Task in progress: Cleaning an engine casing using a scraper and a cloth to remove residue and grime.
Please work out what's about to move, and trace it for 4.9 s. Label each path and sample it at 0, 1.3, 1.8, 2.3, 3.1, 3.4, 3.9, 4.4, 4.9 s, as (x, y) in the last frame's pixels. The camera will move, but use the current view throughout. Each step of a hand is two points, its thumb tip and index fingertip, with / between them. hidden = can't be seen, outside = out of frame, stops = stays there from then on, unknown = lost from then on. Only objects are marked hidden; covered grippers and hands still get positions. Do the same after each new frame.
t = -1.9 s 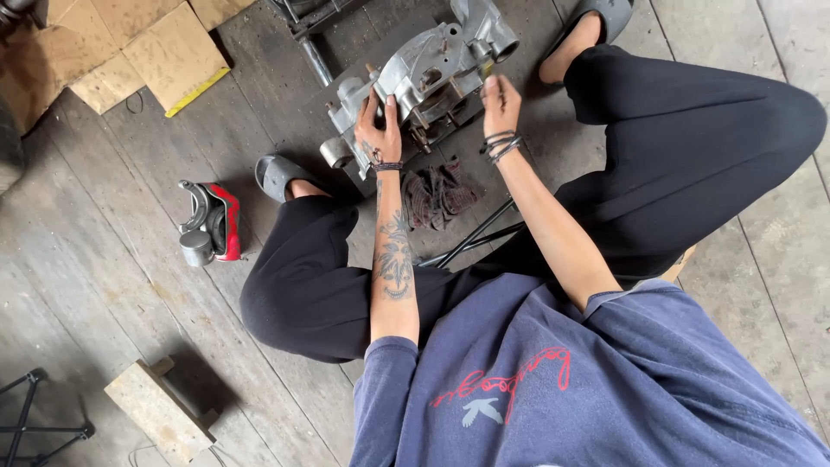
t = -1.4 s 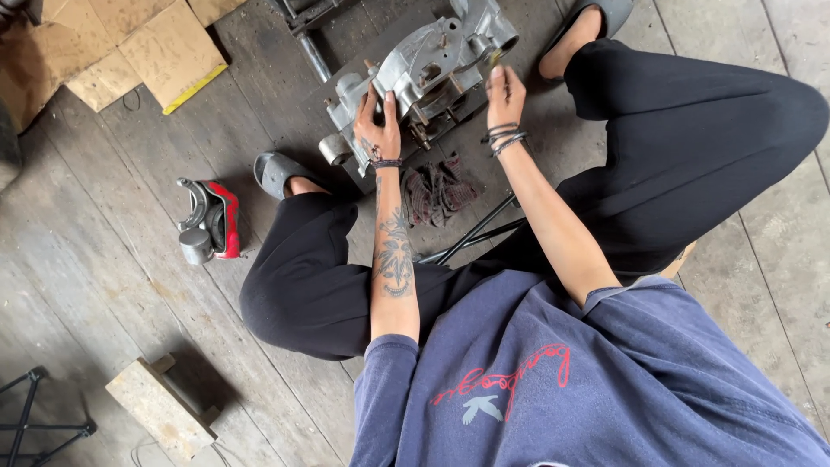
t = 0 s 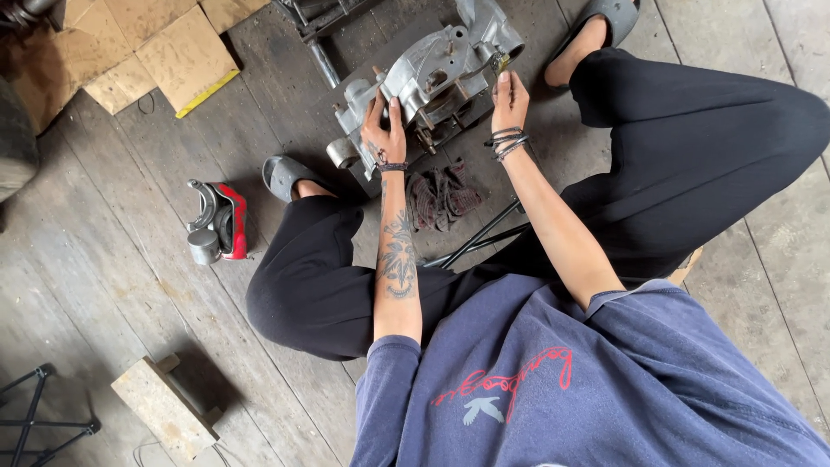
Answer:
yellow-handled wire brush: (503, 73) (486, 90) (489, 88) (479, 92) stops
right hand: (505, 72)/(497, 89) (486, 88)/(478, 99) (490, 88)/(484, 90) (477, 90)/(473, 103) stops

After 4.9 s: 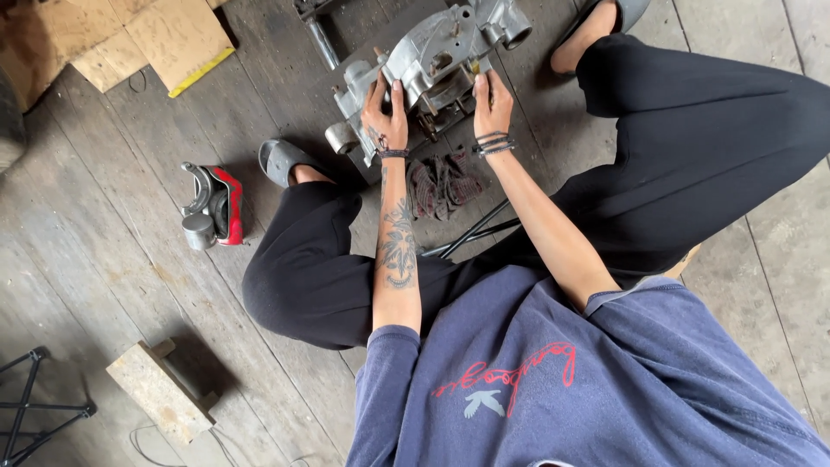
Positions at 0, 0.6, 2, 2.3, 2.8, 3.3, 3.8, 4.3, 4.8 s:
yellow-handled wire brush: (479, 74) (478, 79) (494, 73) (494, 71) (480, 48) (483, 48) (506, 57) (488, 53) (489, 35)
left hand: (398, 82)/(382, 73) (396, 84)/(379, 74) (395, 86)/(376, 75) (389, 83)/(374, 70) (387, 79)/(374, 68) (387, 78)/(371, 66) stops
right hand: (480, 75)/(478, 85) (479, 79)/(481, 91) (497, 76)/(487, 91) (495, 71)/(503, 60) (488, 63)/(490, 56) (474, 46)/(476, 45) (506, 76)/(511, 53) (497, 66)/(504, 61) (492, 47)/(496, 47)

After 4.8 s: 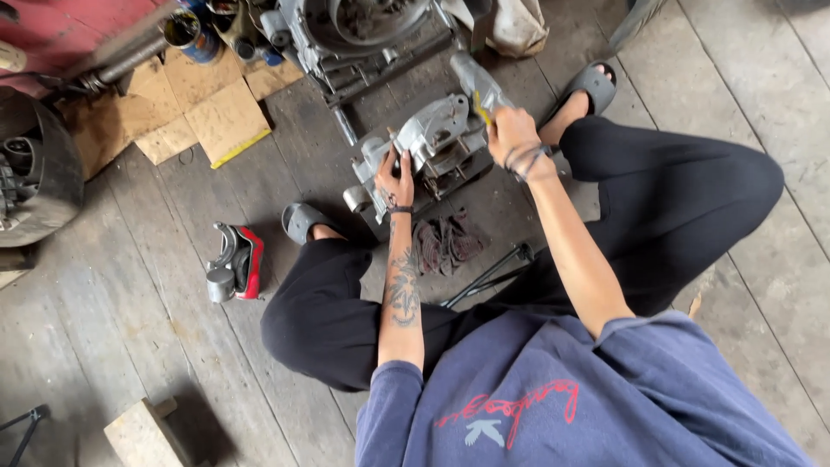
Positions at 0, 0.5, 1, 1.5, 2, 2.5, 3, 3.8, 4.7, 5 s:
yellow-handled wire brush: (488, 118) (487, 139) (478, 142) (475, 168) (458, 165) (461, 159) (466, 156) (515, 127) (522, 109) (518, 122)
right hand: (490, 126)/(494, 127) (495, 155)/(492, 146) (474, 138)/(482, 146) (480, 155)/(469, 168) (453, 159)/(452, 179) (454, 153)/(456, 166) (459, 147)/(466, 169) (483, 135)/(506, 131) (485, 127)/(504, 118) (477, 134)/(498, 123)

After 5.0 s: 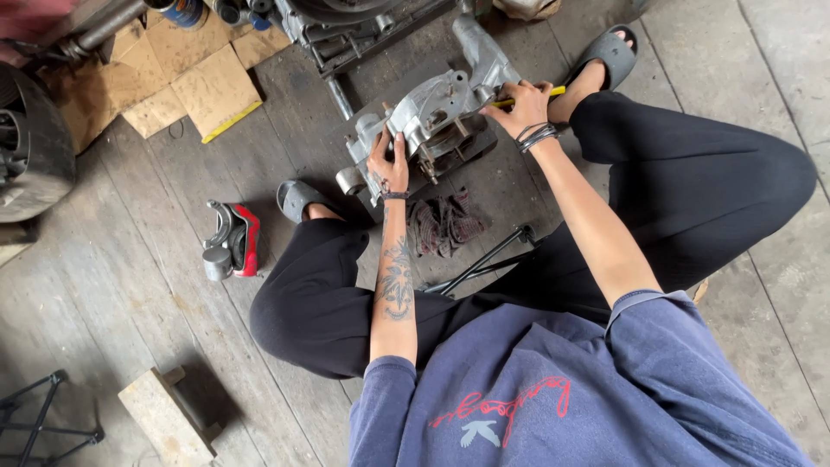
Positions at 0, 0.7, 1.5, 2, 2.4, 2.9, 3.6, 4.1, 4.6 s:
yellow-handled wire brush: (524, 97) (528, 85) (552, 76) (551, 113) (482, 164) (489, 178) (481, 78) (457, 63) (485, 53)
silver engine casing: (428, 115) (429, 115) (429, 120) (431, 119) (428, 119) (428, 125) (416, 130) stops
left hand: (401, 134)/(387, 125) (401, 134)/(388, 125) (400, 138)/(386, 129) (398, 137)/(386, 128) (396, 132)/(383, 123) (401, 140)/(388, 130) (405, 139)/(388, 128) (410, 138)/(395, 129) (412, 146)/(397, 135)
right hand: (478, 110)/(502, 98) (484, 109)/(509, 97) (515, 68)/(543, 76) (545, 91)/(552, 104) (476, 132)/(467, 133) (482, 163)/(475, 161) (495, 84)/(479, 70) (474, 63)/(443, 53) (463, 81)/(485, 49)

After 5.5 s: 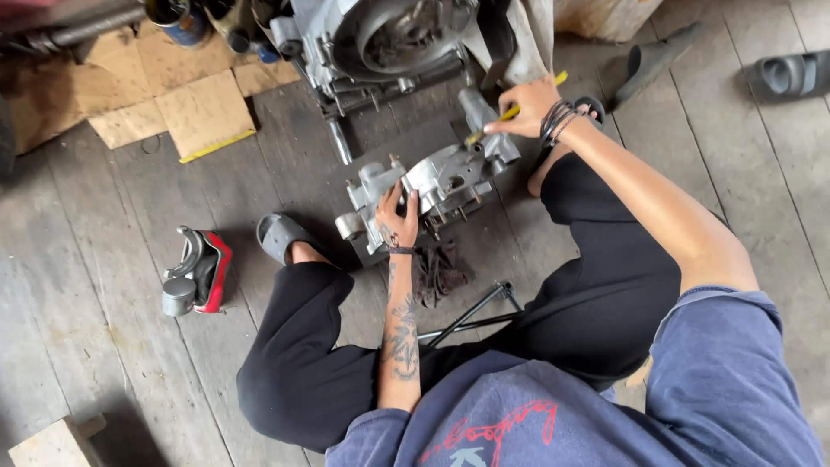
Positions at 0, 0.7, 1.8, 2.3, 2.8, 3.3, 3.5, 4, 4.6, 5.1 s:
yellow-handled wire brush: (514, 112) (529, 127) (504, 114) (482, 105) (392, 188) (402, 191) (420, 199) (417, 208) (402, 198) (403, 247)
left hand: (416, 191)/(399, 180) (418, 194)/(401, 184) (422, 193)/(405, 183) (388, 198)/(390, 187) (389, 201)/(391, 189) (393, 202)/(378, 169) (420, 210)/(421, 187) (415, 215)/(421, 195) (402, 207)/(388, 171) (408, 227)/(406, 217)
right hand: (486, 133)/(512, 120) (499, 140)/(526, 131) (484, 140)/(506, 124) (470, 103)/(471, 99) (457, 219)/(455, 190) (476, 164)/(479, 153) (477, 159)/(482, 153) (477, 158)/(484, 152) (475, 160)/(483, 152) (472, 152)/(476, 151)

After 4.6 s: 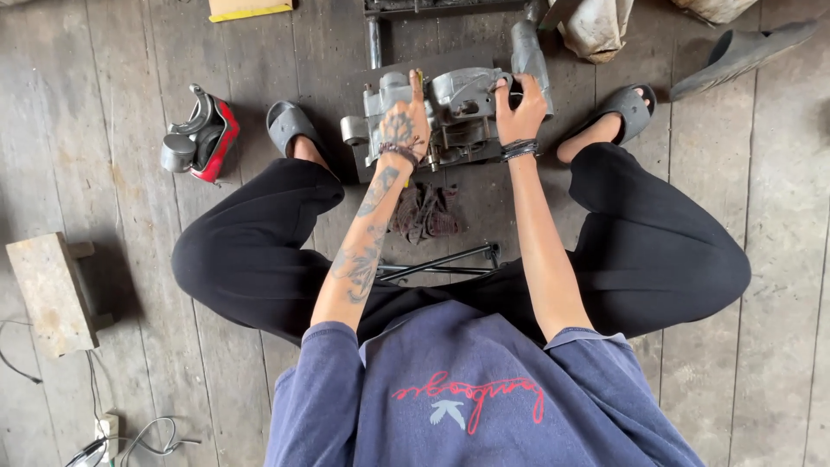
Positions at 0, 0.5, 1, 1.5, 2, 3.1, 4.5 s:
yellow-handled wire brush: (415, 104) (400, 159) (405, 146) (415, 163) (410, 164) (436, 181) (504, 115)
left hand: (412, 113)/(409, 68) (412, 139)/(413, 129) (407, 124)/(399, 91) (421, 140)/(423, 105) (418, 143)/(428, 109) (452, 167)/(460, 161) (426, 120)/(405, 88)
right hand: (501, 82)/(513, 77) (501, 71)/(507, 74) (502, 77)/(510, 74) (503, 71)/(513, 68) (504, 70)/(515, 66) (506, 76)/(515, 72) (497, 106)/(518, 110)

